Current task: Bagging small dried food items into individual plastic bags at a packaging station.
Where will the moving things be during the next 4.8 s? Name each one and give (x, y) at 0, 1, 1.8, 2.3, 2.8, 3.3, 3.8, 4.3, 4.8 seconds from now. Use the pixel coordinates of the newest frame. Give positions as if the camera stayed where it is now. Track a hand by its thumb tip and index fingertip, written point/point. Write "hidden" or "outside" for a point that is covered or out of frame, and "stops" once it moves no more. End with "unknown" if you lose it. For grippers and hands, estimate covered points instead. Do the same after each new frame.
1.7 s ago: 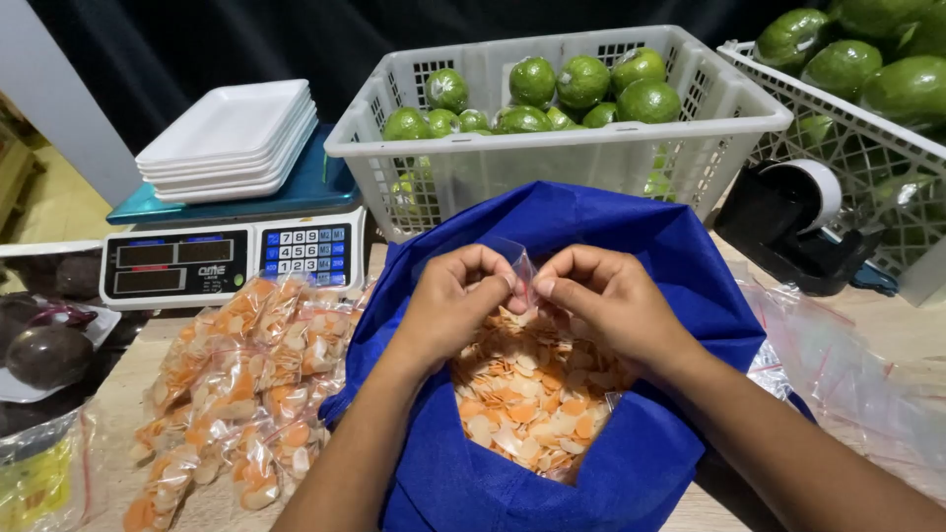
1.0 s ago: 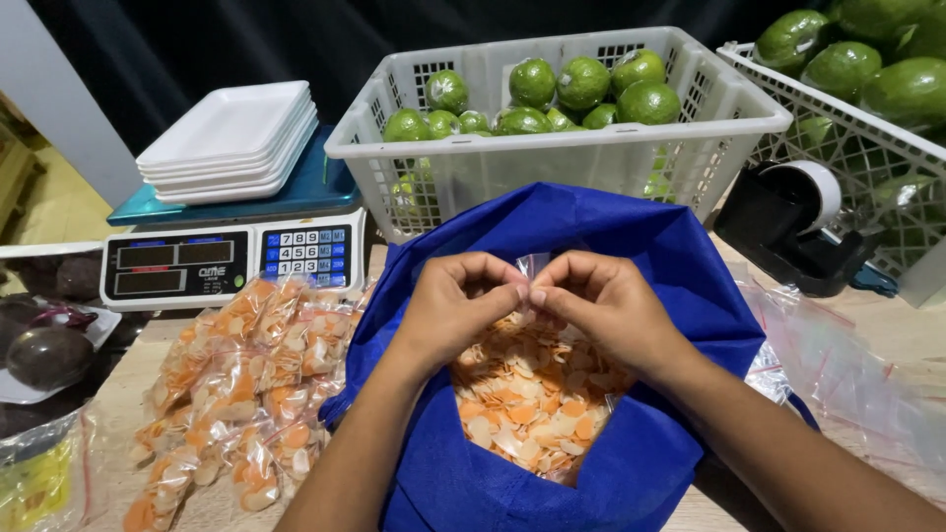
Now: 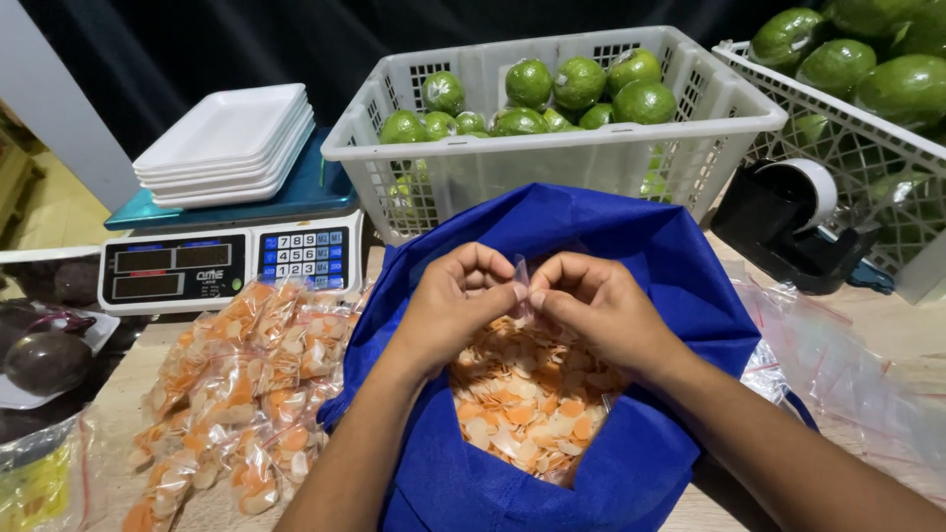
small clear zip bag: (522, 287) (513, 289) (493, 270) (499, 281) (516, 300) (512, 304) (512, 305) (523, 300) (504, 280)
left hand: (523, 292)/(516, 275) (532, 307)/(527, 261) (506, 292)/(498, 235) (511, 305)/(507, 251) (541, 328)/(535, 280) (539, 330)/(535, 285) (539, 328)/(537, 288) (543, 335)/(538, 289) (521, 293)/(517, 262)
right hand: (530, 297)/(530, 299) (541, 287)/(540, 296) (536, 318)/(529, 312) (530, 392)/(531, 391) (551, 269)/(547, 258) (545, 281)/(538, 268) (539, 293)/(533, 280) (554, 283)/(529, 255) (522, 440)/(519, 404)

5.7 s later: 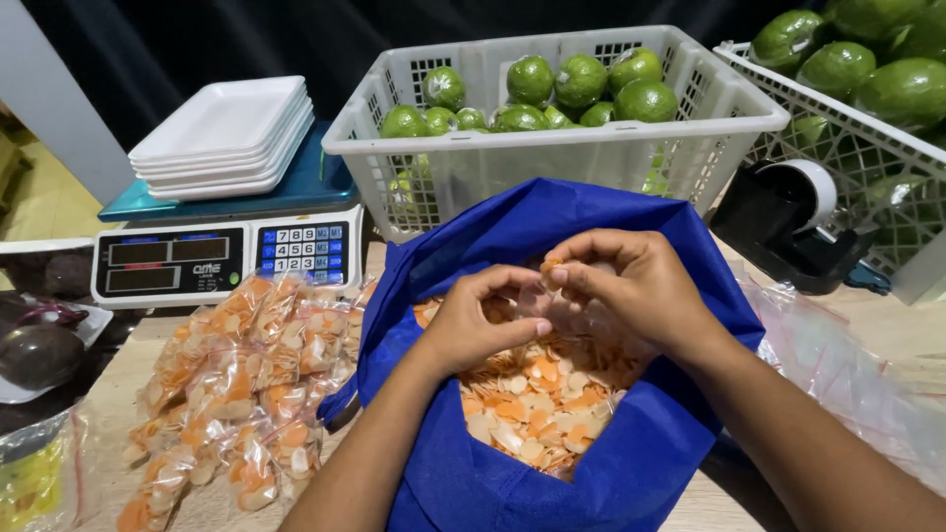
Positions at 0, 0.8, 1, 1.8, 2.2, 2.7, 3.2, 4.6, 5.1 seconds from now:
small clear zip bag: (523, 303) (521, 302) (520, 300) (509, 280) (509, 278) (515, 291) (522, 298) (514, 286) (522, 296)
left hand: (547, 329)/(544, 282) (548, 326)/(545, 279) (548, 328)/(543, 280) (531, 298)/(521, 245) (525, 290)/(519, 245) (540, 308)/(534, 253) (549, 328)/(547, 275) (538, 307)/(528, 252) (546, 322)/(545, 265)
right hand: (555, 272)/(548, 258) (551, 294)/(541, 277) (549, 290)/(538, 268) (555, 371)/(543, 346) (543, 409)/(540, 397) (551, 296)/(538, 291) (547, 285)/(535, 268) (553, 407)/(553, 404) (556, 289)/(547, 276)

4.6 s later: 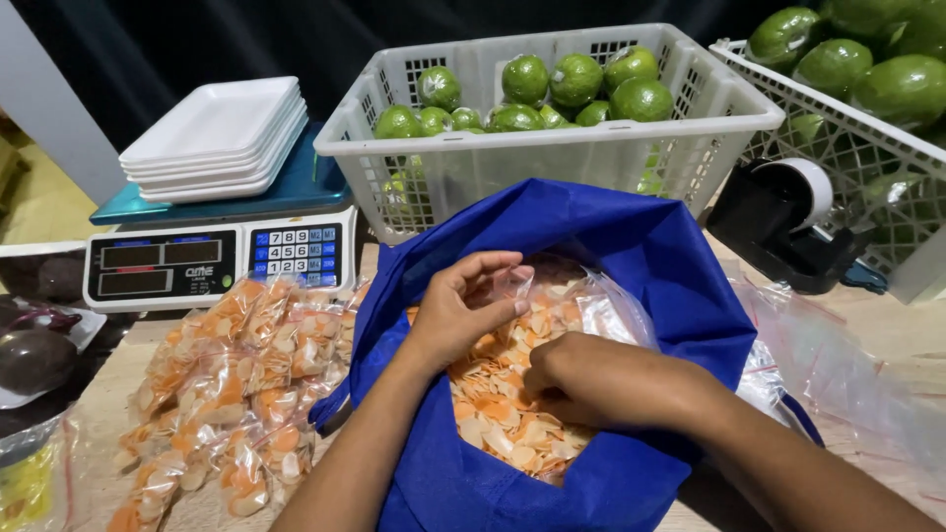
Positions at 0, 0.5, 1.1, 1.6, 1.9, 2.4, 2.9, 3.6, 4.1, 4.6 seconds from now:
small clear zip bag: (508, 288) (516, 298) (517, 304) (516, 306) (518, 306) (519, 316) (515, 314) (523, 308) (515, 308) (502, 287)
left hand: (532, 309)/(523, 254) (541, 325)/(539, 267) (549, 338)/(549, 278) (548, 339)/(547, 279) (552, 339)/(551, 280) (554, 349)/(552, 282) (549, 336)/(548, 272) (550, 337)/(545, 266) (548, 341)/(545, 274) (518, 300)/(508, 255)
right hand: (548, 410)/(548, 407) (550, 291)/(541, 278) (545, 296)/(532, 275) (546, 301)/(538, 291) (553, 295)/(546, 288) (539, 308)/(541, 298) (536, 299)/(531, 298) (546, 285)/(536, 280) (544, 315)/(540, 307) (545, 324)/(536, 315)

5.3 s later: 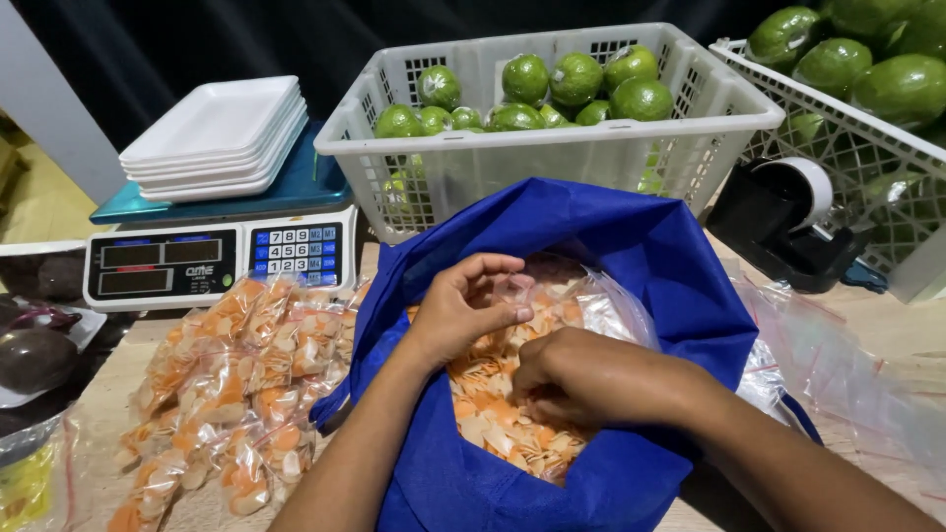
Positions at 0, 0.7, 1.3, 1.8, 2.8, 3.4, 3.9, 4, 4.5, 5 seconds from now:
pinch of orange and white dried chips: hidden hidden hidden hidden hidden (529, 312) (535, 283) (534, 287) hidden hidden
left hand: (531, 319)/(523, 263) (547, 332)/(543, 269) (540, 327)/(537, 266) (540, 325)/(539, 265) (508, 289)/(496, 238) (525, 320)/(528, 257) (538, 330)/(535, 258) (534, 330)/(532, 258) (541, 334)/(540, 264) (535, 327)/(533, 259)
right hand: (537, 416)/(538, 411) (527, 289)/(520, 274) (530, 293)/(527, 282) (541, 299)/(530, 277) (538, 429)/(525, 410) (533, 319)/(522, 308) (535, 292)/(529, 275) (540, 291)/(529, 275) (538, 303)/(537, 288) (551, 292)/(533, 299)

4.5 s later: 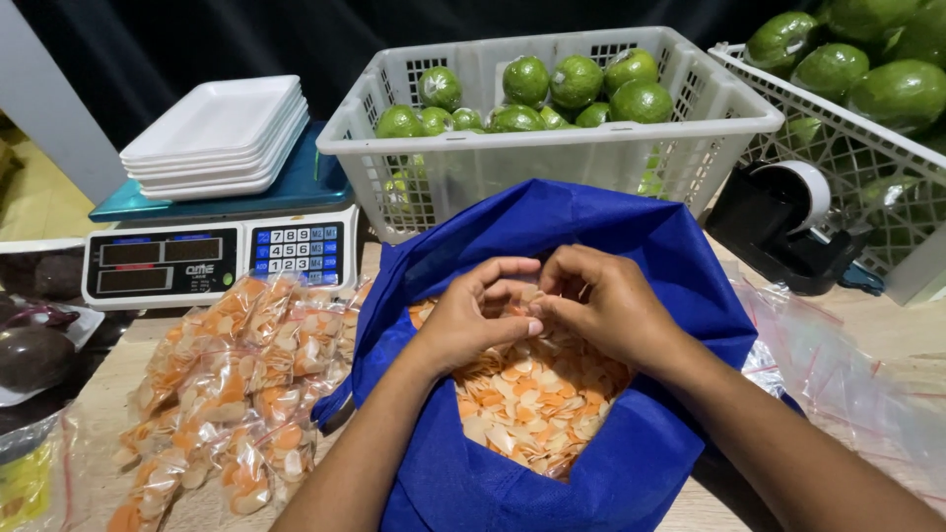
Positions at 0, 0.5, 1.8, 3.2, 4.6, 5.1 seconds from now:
left hand: (542, 335)/(541, 265) (536, 327)/(534, 260) (528, 311)/(516, 252) (540, 331)/(533, 264) (532, 321)/(527, 257) (531, 314)/(531, 273)
right hand: (539, 304)/(538, 289) (552, 293)/(535, 300) (534, 395)/(528, 391) (547, 291)/(525, 277) (544, 319)/(530, 306) (540, 285)/(539, 281)

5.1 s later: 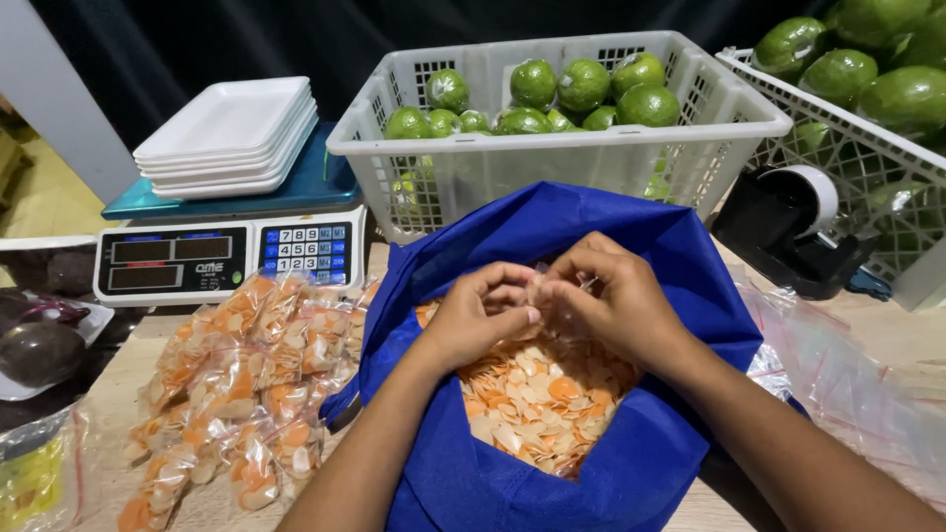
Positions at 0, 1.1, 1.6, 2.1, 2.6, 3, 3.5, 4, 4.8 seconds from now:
small clear zip bag: (537, 299) (483, 241) (133, 300) (132, 409) (137, 397) (137, 397) hidden hidden hidden
left hand: (538, 315)/(537, 274) (504, 244)/(502, 230) (205, 290)/(190, 257) (174, 395)/(170, 360) (152, 385)/(158, 367) (122, 361)/(123, 347) (527, 321)/(529, 313) (516, 283)/(521, 280) (531, 305)/(529, 305)
right hand: (547, 286)/(547, 282) (565, 281)/(553, 257) (567, 280)/(558, 256) (566, 289)/(556, 263) (565, 291)/(552, 268) (556, 295)/(544, 274) (572, 274)/(559, 255) (572, 271)/(561, 253) (545, 295)/(540, 299)

